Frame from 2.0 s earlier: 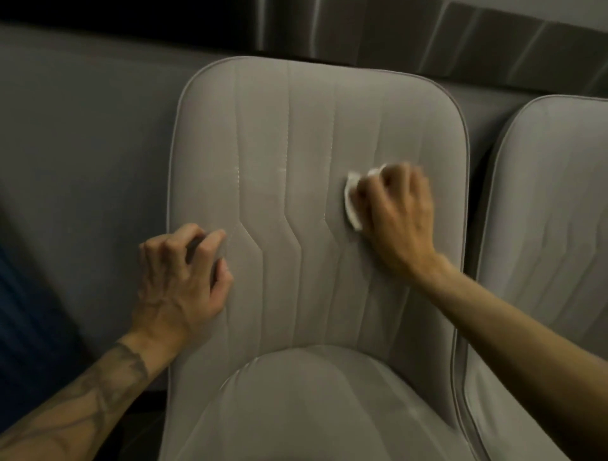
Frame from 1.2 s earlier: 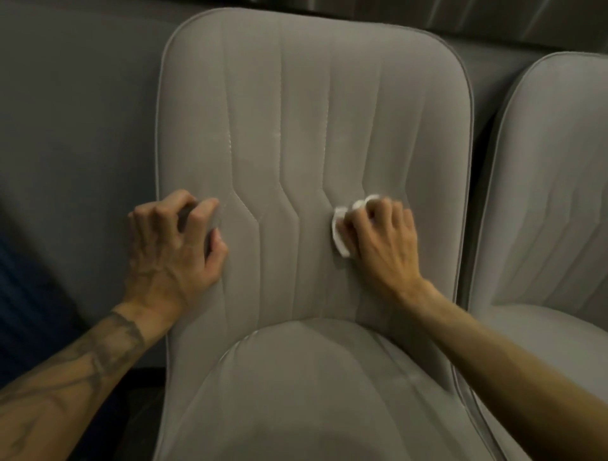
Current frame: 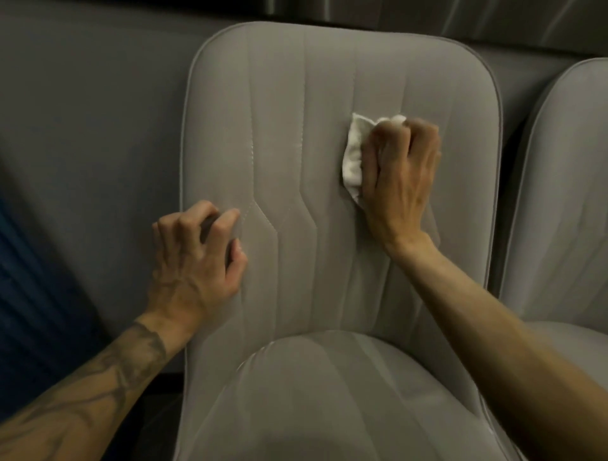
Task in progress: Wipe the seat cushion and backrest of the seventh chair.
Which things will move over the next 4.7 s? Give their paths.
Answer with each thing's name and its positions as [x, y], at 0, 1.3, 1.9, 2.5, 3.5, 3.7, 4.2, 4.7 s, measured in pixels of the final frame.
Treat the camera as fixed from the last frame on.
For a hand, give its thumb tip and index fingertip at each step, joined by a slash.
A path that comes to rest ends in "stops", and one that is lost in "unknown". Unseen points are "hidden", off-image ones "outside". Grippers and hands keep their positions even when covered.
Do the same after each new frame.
white cloth: [359, 154] [308, 189] [318, 223] [315, 244] [289, 231] [312, 159] [310, 112] [273, 154]
right hand: [375, 136]/[384, 129] [321, 184]/[327, 175] [319, 212]/[324, 199] [320, 236]/[325, 222] [298, 223]/[304, 215] [327, 139]/[336, 134] [331, 89]/[338, 86] [284, 142]/[289, 140]

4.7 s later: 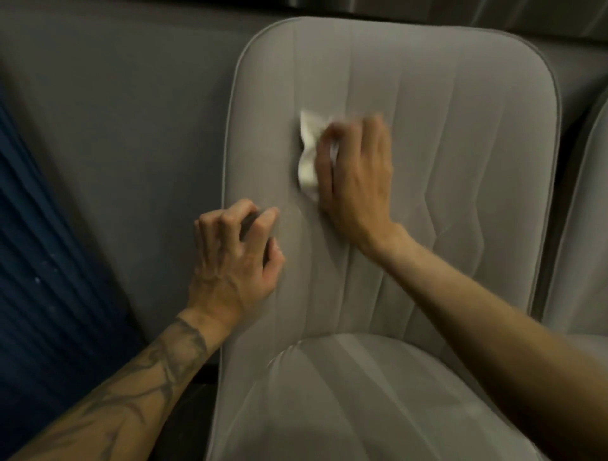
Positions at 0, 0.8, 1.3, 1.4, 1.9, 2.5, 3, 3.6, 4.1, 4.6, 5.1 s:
white cloth: [314, 154] [297, 122] [294, 192] [293, 249] [298, 307] [289, 187] [220, 123] [202, 259] [271, 390] [260, 428] outside
left hand: [270, 238]/[269, 209] [258, 230]/[244, 201] [255, 231]/[245, 202] [255, 230]/[245, 202] [254, 232]/[243, 205] [251, 238]/[240, 209] [238, 312]/[231, 269] outside/[227, 407] outside outside outside
right hand: [327, 142]/[332, 140] [312, 106]/[317, 103] [307, 182]/[313, 175] [296, 234]/[300, 224] [301, 295]/[297, 286] [299, 166]/[306, 162] [215, 94]/[233, 84] [215, 233]/[224, 231] [274, 375]/[278, 366] [262, 395]/[270, 391] [228, 444]/[239, 425]

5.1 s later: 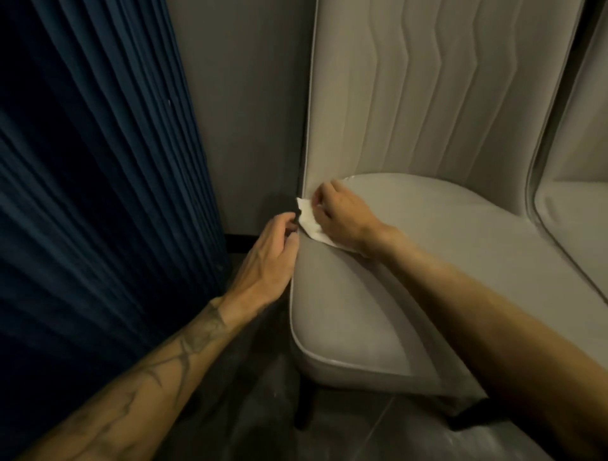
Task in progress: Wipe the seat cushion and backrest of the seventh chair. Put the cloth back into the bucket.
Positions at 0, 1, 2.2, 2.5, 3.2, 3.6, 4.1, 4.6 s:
white cloth: [313, 223] [587, 376] hidden hidden hidden hidden hidden hidden
left hand: [294, 230]/[300, 218] [357, 349]/[331, 304] unknown
right hand: [317, 202]/[321, 199] [588, 340]/[595, 336] unknown

